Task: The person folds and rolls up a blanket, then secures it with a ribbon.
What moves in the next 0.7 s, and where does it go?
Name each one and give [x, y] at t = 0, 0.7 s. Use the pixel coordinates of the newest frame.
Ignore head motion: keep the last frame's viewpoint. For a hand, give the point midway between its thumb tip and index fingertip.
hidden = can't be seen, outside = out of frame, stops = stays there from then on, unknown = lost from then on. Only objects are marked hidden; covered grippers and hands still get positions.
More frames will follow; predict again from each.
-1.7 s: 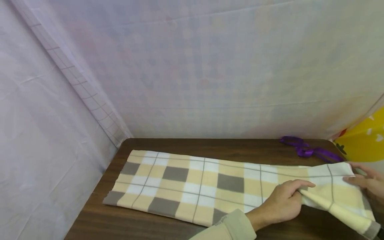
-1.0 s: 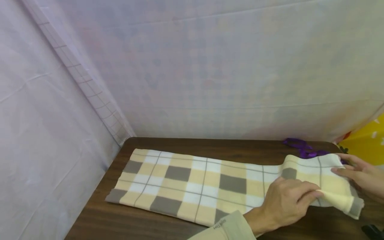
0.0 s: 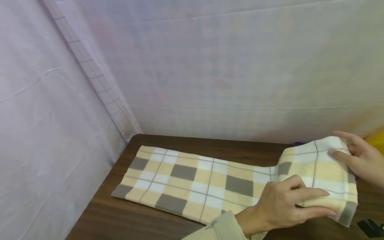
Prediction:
yellow, white and gray plaid blanket: [235, 190] [218, 186]
left hand: [330, 201] [279, 169]
right hand: [332, 139] [302, 121]

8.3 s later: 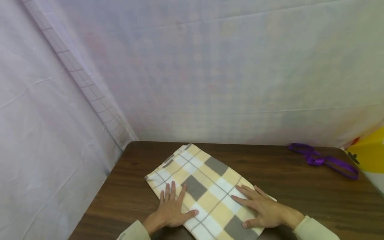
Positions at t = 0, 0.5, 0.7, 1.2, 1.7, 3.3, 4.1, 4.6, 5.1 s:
yellow, white and gray plaid blanket: hidden [216, 197] [220, 197] [227, 197] [226, 197] [226, 194] stops

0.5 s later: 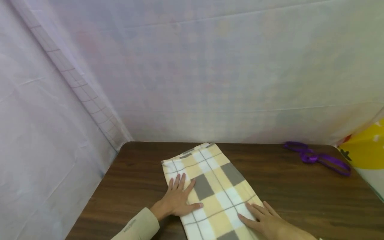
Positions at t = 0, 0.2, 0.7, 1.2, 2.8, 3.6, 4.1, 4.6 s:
yellow, white and gray plaid blanket: [213, 197] [218, 197] [224, 197] [223, 196] [224, 193] stops
left hand: [204, 188] [209, 185] [218, 179] [218, 182] [212, 239] unknown
right hand: [247, 227] [246, 232] [243, 239] [240, 239] outside outside unknown

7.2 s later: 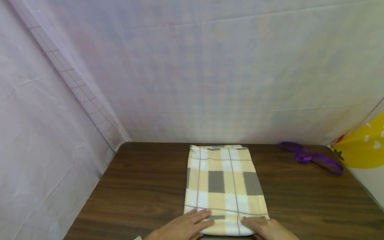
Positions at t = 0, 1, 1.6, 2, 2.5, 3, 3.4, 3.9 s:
yellow, white and gray plaid blanket: [224, 191] [228, 203] stops
left hand: [214, 225] outside [212, 225] [215, 224] [220, 237] [219, 228] stops
right hand: [248, 226] outside [251, 228] [252, 225] [248, 228] [246, 233] [247, 232] [246, 229]

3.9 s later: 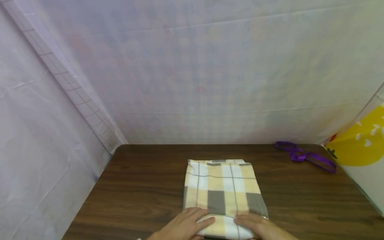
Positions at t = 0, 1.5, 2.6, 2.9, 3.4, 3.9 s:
left hand: [215, 224] [215, 217] [219, 211] stops
right hand: [242, 227] [245, 220] [241, 216] stops

